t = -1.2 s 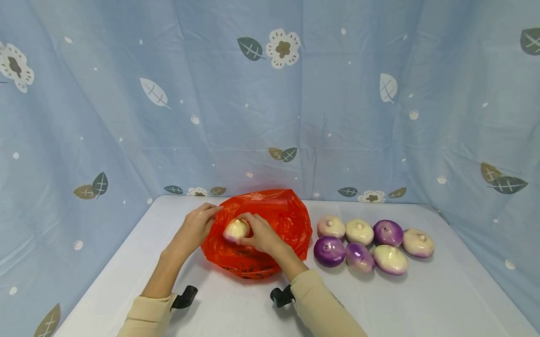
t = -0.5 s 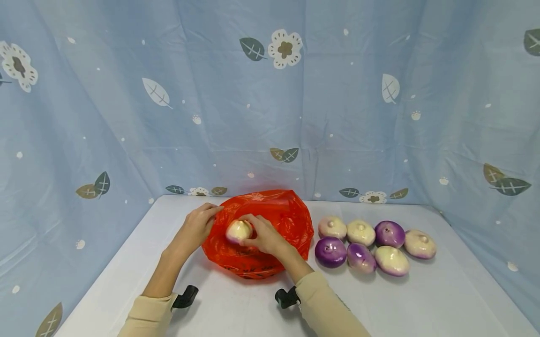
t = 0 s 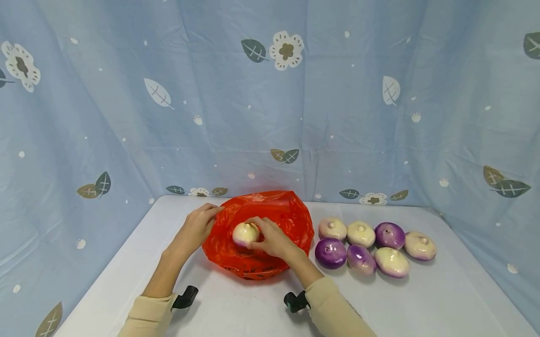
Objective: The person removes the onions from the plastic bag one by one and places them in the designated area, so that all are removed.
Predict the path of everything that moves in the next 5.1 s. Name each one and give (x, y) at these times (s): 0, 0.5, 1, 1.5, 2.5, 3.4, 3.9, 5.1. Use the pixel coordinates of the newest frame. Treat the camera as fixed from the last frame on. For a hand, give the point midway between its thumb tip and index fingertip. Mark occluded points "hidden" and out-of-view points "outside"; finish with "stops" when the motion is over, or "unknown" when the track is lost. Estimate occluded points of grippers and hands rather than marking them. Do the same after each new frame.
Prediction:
white and purple onion: (246, 235) (256, 237) (264, 233) (280, 229) (328, 229) (365, 236) (388, 244) (424, 260)
right hand: (244, 237) (254, 239) (264, 237) (279, 233) (331, 233) (369, 241) (393, 248) (431, 266)

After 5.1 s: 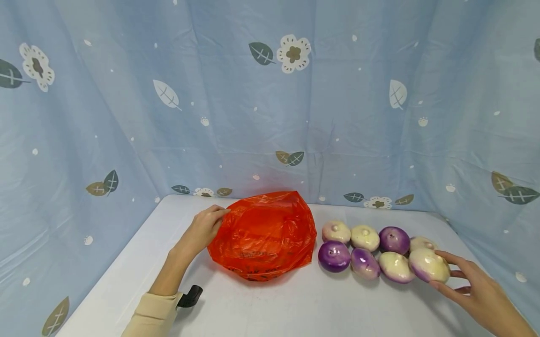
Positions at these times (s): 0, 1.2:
white and purple onion: (429, 266) (434, 279)

